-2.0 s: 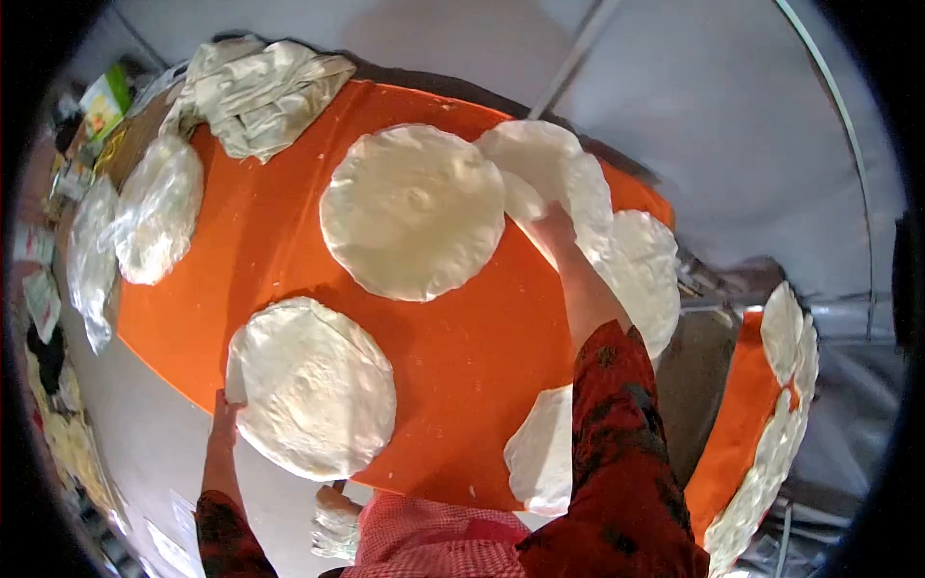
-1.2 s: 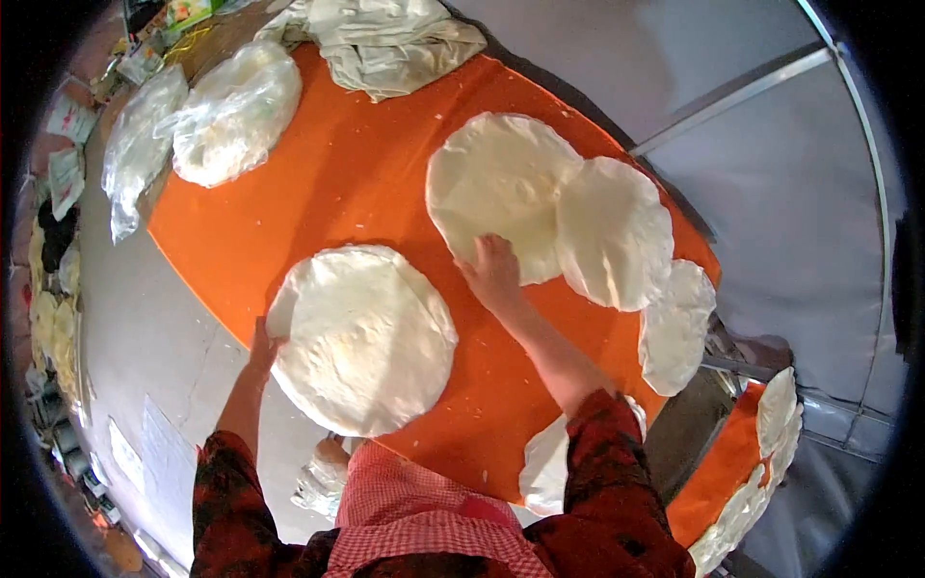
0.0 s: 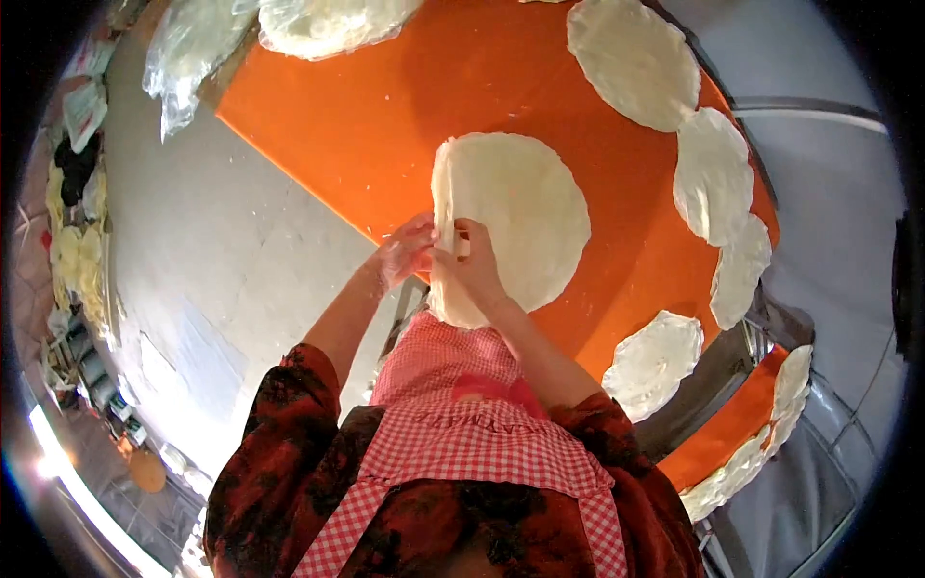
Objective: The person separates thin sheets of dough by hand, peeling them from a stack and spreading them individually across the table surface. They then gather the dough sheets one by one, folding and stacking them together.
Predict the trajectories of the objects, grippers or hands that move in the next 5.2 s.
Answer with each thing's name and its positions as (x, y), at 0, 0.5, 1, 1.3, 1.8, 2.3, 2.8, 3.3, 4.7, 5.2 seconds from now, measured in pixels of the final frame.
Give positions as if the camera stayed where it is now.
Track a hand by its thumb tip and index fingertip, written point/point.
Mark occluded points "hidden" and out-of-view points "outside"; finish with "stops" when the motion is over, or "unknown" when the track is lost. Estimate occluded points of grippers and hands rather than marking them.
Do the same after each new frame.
stack of round dough sheets: (509, 224) (530, 244) (534, 244) (543, 247) (507, 238) (419, 178) (389, 180) (387, 172) (368, 167) (367, 164)
round dough sheet: hidden hidden hidden hidden hidden (503, 253) (552, 322) stops
round dough sheet: hidden hidden hidden hidden hidden hidden hidden hidden (623, 235) (639, 260)
left hand: (436, 231)/(449, 219) (471, 239)/(468, 219) (480, 236)/(478, 217) (475, 240)/(478, 219) (435, 234)/(446, 220) (338, 149)/(346, 141) (333, 152)/(351, 140) (335, 163)/(349, 145) (291, 170)/(304, 151) (316, 158)/(333, 147)
right hand: (436, 252)/(453, 225) (477, 266)/(476, 236) (493, 247)/(481, 242) (485, 255)/(483, 252) (440, 251)/(454, 241) (541, 303)/(541, 295) (420, 243)/(433, 223) (343, 187)/(346, 172) (659, 315)/(659, 314) (315, 199)/(337, 168)

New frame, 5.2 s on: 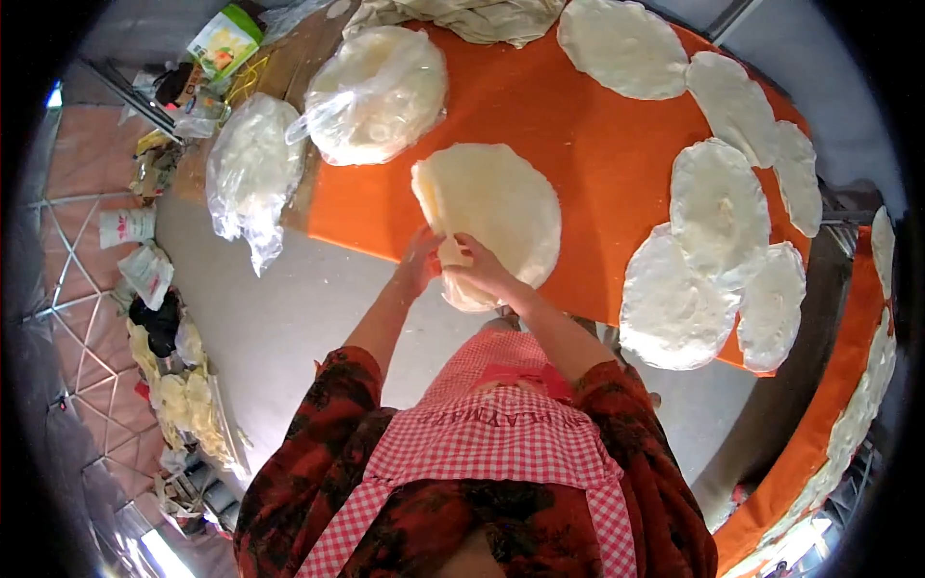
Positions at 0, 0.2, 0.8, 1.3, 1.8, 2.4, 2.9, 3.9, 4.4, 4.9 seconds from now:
stack of round dough sheets: (487, 223) (485, 222) (411, 234) (434, 241) (433, 236) (393, 255) (322, 277) (373, 205) stops
round dough sheet: hidden hidden (495, 194) (613, 161) stops
round dough sheet: hidden hidden hidden hidden hidden (412, 240) (486, 247) (457, 212) (438, 219) (525, 232)
left hand: (441, 233)/(447, 222) (433, 237)/(439, 225) (366, 264)/(369, 249) (385, 274)/(386, 262) (393, 271)/(390, 256) (369, 281)/(372, 278) (258, 302)/(259, 297) (446, 244)/(468, 233) (396, 274)/(406, 272) (449, 291)/(447, 290)
right hand: (452, 267)/(458, 238) (452, 256)/(450, 239) (528, 195)/(526, 195) (492, 242)/(505, 214) (398, 284)/(396, 267) (391, 267)/(395, 265) (554, 236)/(551, 226) (465, 273)/(465, 252) (547, 244)/(537, 231) (589, 270)/(590, 261)

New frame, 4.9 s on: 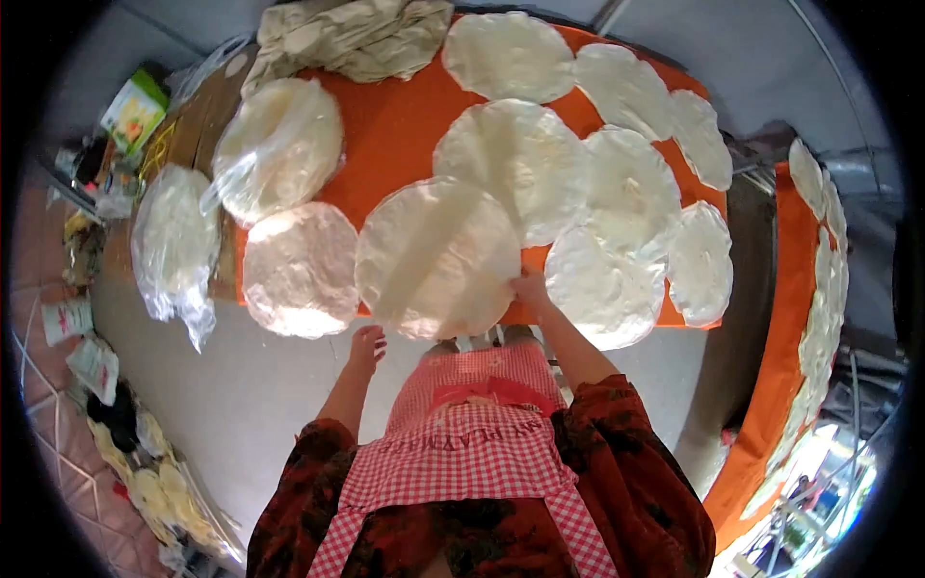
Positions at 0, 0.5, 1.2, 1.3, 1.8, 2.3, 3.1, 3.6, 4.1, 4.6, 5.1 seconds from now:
round dough sheet: (510, 166) (510, 166) (513, 173) (513, 174) (428, 99) (459, 103) hidden hidden hidden hidden hidden
round dough sheet: (438, 259) (482, 247) (482, 247) (482, 247) (482, 247) (482, 247) hidden hidden hidden hidden hidden
stack of round dough sheets: hidden hidden hidden hidden hidden hidden (764, 493) (764, 493) (764, 493) (767, 496) (790, 499)
left hand: (380, 330)/(378, 330) (427, 161)/(421, 158) (464, 148)/(449, 141) (466, 145)/(451, 143) (360, 48)/(334, 31) (565, 201)/(555, 200) (673, 207)/(675, 188) (741, 369)/(744, 364) (775, 442)/(775, 441) (780, 474)/(780, 473) (795, 484)/(790, 486)
right hand: (508, 279)/(507, 270) (589, 346)/(590, 341) (609, 414)/(608, 413) (612, 418)/(611, 417) (578, 427)/(576, 426) (595, 441)/(591, 442) (641, 464)/(638, 463) (638, 466)/(632, 468) (750, 511)/(749, 510) (758, 514)/(756, 516) (790, 499)/(793, 497)

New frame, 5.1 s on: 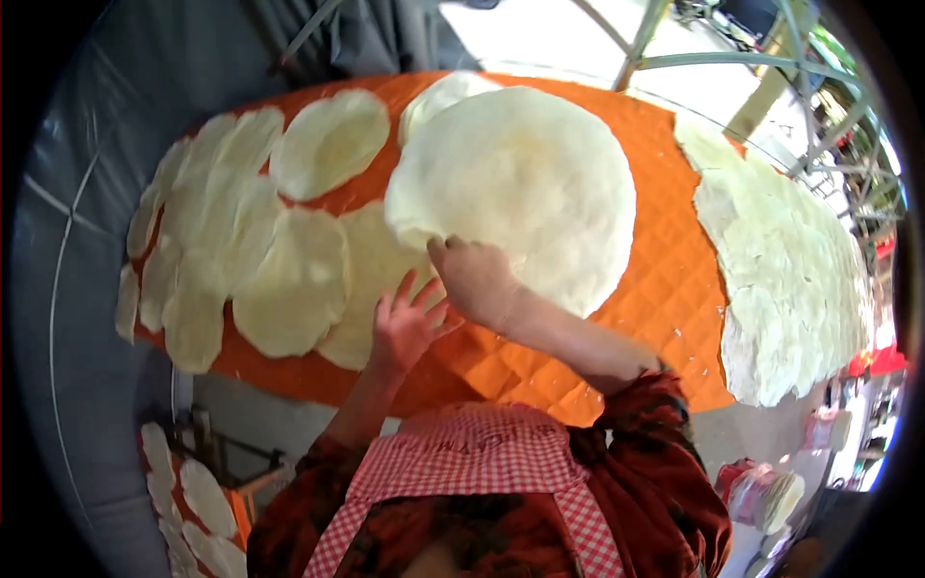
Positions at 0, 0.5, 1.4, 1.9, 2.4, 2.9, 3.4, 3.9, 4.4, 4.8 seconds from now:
stack of round dough sheets: (512, 199) (435, 282) (442, 289) (437, 288) (437, 300) (440, 285) (431, 279) (446, 276) (442, 279) (441, 255)
round dough sheet: hidden hidden (658, 283) (657, 338) stops
round dough sheet: hidden hidden hidden hidden (465, 263) (640, 222) stops
left hand: (387, 291)/(421, 274) (376, 305)/(406, 297) (378, 319)/(399, 311) (365, 313)/(395, 305) (392, 330)/(402, 320) (375, 314)/(396, 299) (389, 302)/(398, 289) (402, 328)/(398, 312) (403, 339)/(392, 320) (388, 288)/(402, 279)
right hand: (449, 282)/(446, 259) (422, 323)/(427, 316) (691, 346)/(707, 344) (396, 352)/(410, 326) (452, 271)/(452, 269) (511, 295)/(517, 261) (420, 318)/(423, 297) (441, 272)/(435, 266) (652, 136)/(659, 138) (454, 299)/(451, 282)

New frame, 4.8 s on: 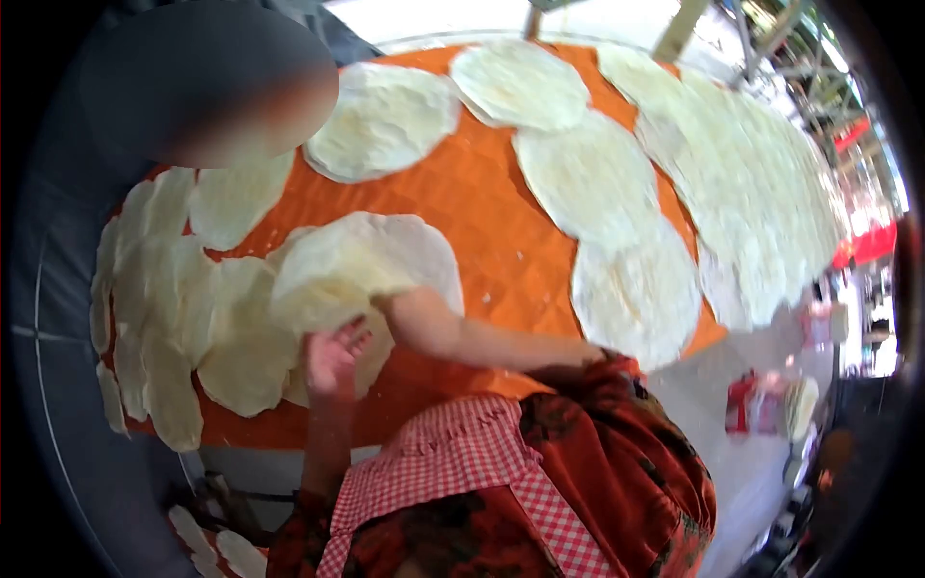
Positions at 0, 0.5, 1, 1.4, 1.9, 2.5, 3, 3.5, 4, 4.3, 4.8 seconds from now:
stack of round dough sheets: (367, 277) (535, 325) (498, 326) stops
stack of wrinkled dough sheets: (382, 120) (382, 120) (382, 120) (345, 104) (249, 309) (267, 318) (275, 313) (285, 330) (285, 325) (282, 329) (278, 328)
round dough sheet: hidden hidden hidden hidden hidden hidden hidden (375, 126) (460, 177) (485, 215) (525, 60)
left hand: (320, 334)/(332, 318) (308, 392)/(310, 392) (303, 402)/(304, 402) (264, 399)/(268, 397) (203, 367)/(220, 341) (242, 384)/(245, 367) (250, 388)/(254, 379) (250, 395)/(253, 383) (257, 395)/(250, 381) (250, 397)/(248, 387) (238, 387)/(241, 374)
right hand: (391, 324)/(383, 306) (622, 344)/(626, 327) (420, 165)/(429, 167) (371, 62)/(375, 59) (245, 366)/(235, 349) (245, 348)/(246, 339) (253, 382)/(255, 376) (453, 137)/(452, 136) (522, 177)/(526, 175) (551, 241)/(550, 239) (598, 68)/(596, 62)

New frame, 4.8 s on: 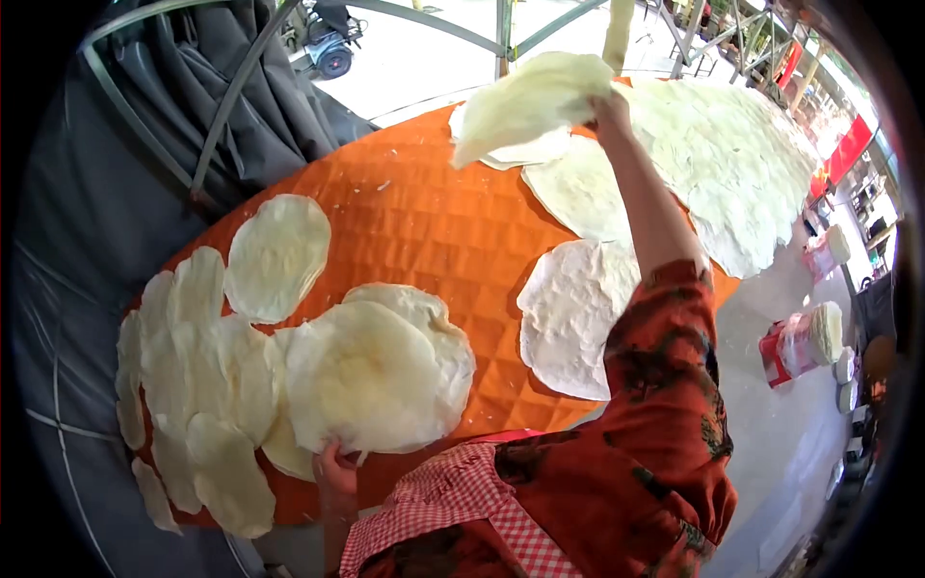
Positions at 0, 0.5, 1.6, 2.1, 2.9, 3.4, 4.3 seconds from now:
stack of wrinkled dough sheets: (361, 376) (369, 375) (562, 339) stops
round dough sheet: (530, 104) (536, 206) stops
round dough sheet: (438, 347) (438, 347) (438, 347) (387, 371) (431, 141) stops
stack of round dough sheets: (277, 257) (277, 257) (277, 257) (277, 257) (277, 257) (274, 257) (247, 390)
left hand: (332, 438)/(331, 426) (344, 437)/(340, 425) (343, 454)/(348, 447) (323, 475)/(325, 468) (355, 472)/(353, 465) (313, 465)/(314, 459) (223, 440)/(226, 423)
right hand: (587, 97)/(584, 93) (457, 372)/(459, 336) (473, 390)/(481, 387) (430, 379)/(435, 377) (433, 186)/(435, 195) (288, 233)/(293, 226) (234, 427)/(235, 421)

